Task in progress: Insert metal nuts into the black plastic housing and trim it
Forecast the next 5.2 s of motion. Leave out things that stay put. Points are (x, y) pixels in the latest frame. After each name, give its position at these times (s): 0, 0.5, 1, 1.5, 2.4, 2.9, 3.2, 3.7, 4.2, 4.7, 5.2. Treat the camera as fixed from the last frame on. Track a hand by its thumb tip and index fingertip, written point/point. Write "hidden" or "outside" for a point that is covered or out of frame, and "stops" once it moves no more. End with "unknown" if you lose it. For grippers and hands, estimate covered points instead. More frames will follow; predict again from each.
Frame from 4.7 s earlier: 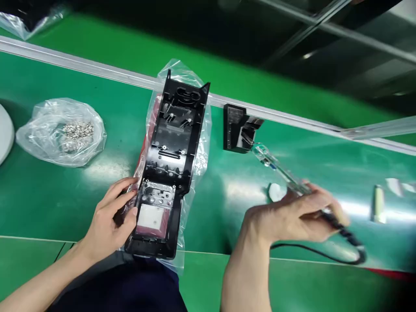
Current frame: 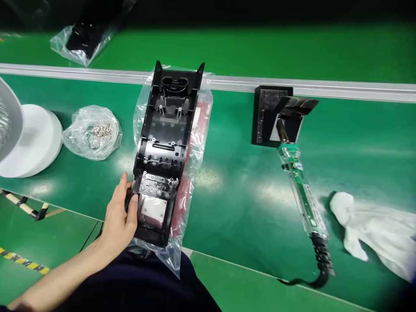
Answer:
cream utility knife: hidden hidden hidden (193, 201) (184, 193) (166, 182) stops
black plastic housing: (166, 154) (175, 150) (168, 150) (174, 142) (179, 143) stops
clear plastic sleeve bag: (170, 160) (178, 150) (177, 148) (164, 134) stops
left hand: (134, 193)/(121, 169) (139, 195)/(133, 163) (138, 194)/(129, 161) (135, 194)/(147, 181) (137, 199)/(155, 178) (142, 197)/(155, 177) (143, 199)/(155, 177) stops

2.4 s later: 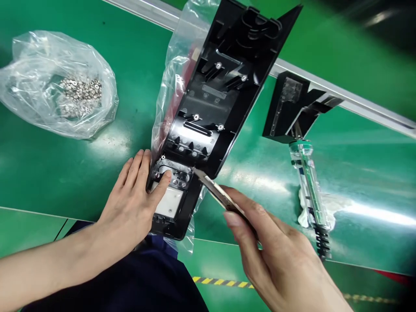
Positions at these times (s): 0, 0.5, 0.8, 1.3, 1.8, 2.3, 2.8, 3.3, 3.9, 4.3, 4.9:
cream utility knife: (226, 200) (191, 180) (189, 178) stops
left hand: (139, 194)/(167, 170) (145, 191)/(167, 169) (147, 193)/(168, 169) (147, 191)/(168, 168) (147, 192)/(168, 169) (148, 191)/(168, 169) (150, 192)/(168, 169) (149, 192)/(169, 170) (149, 193)/(169, 170) (147, 193)/(169, 171) (147, 190)/(167, 169)
right hand: (231, 211)/(217, 185) (209, 191)/(185, 161) (208, 192)/(183, 162) (203, 188)/(182, 162) (201, 184)/(180, 163) (203, 181)/(179, 165) (203, 183)/(181, 163) (202, 182)/(180, 161) (204, 189)/(176, 169) unknown

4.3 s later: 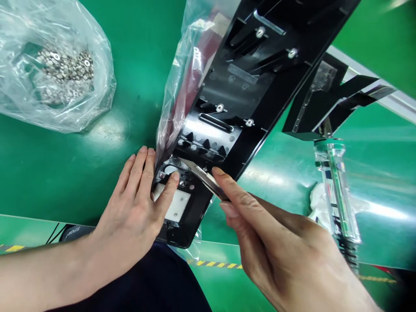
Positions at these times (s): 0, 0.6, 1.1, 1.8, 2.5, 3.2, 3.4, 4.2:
left hand: (149, 196)/(176, 173) (150, 193)/(174, 171) (155, 195)/(175, 171) (163, 201)/(175, 171) (160, 198)/(175, 172) (158, 196)/(174, 171) stops

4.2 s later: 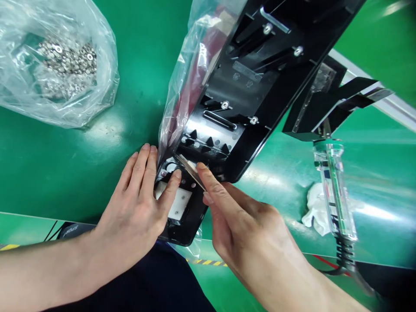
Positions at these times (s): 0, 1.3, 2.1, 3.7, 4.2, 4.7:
cream utility knife: (199, 179) (394, 225) stops
black plastic housing: (231, 113) (202, 144) (202, 176) outside stops
clear plastic sleeve bag: (195, 95) (195, 95) (201, 202) outside stops
left hand: (158, 194)/(177, 169) (147, 168)/(128, 119) (245, 247)/(208, 171) unknown
right hand: (197, 202)/(195, 161) (254, 293)/(281, 256) unknown

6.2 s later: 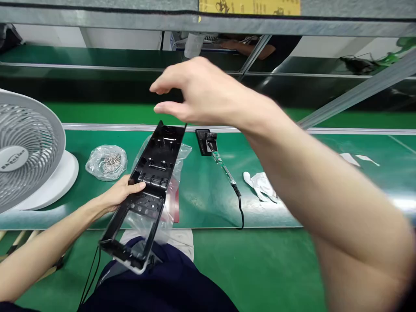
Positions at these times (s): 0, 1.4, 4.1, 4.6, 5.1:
black plastic housing: (148, 191) (168, 162) (161, 165) stops
left hand: (150, 183)/(150, 183) (154, 174)/(153, 164) unknown
right hand: (158, 112)/(157, 99) (176, 194)/(185, 178) unknown

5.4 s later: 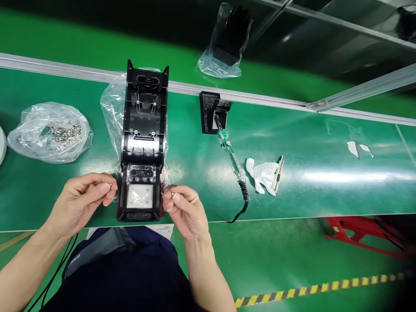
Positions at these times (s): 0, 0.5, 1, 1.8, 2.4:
small metal nut: (110, 185) (94, 176) (98, 180) (99, 179) (87, 184)
small metal nut: (172, 195) (175, 186) (168, 178) (148, 165) (148, 161)
left hand: (110, 185)/(112, 180) (94, 176)/(95, 172) (96, 180)/(99, 179) (96, 179)/(101, 179) (87, 185)/(88, 179)
right hand: (172, 195)/(173, 189) (175, 184)/(176, 177) (171, 174)/(167, 173) (148, 164)/(149, 166) (176, 177)/(177, 177)

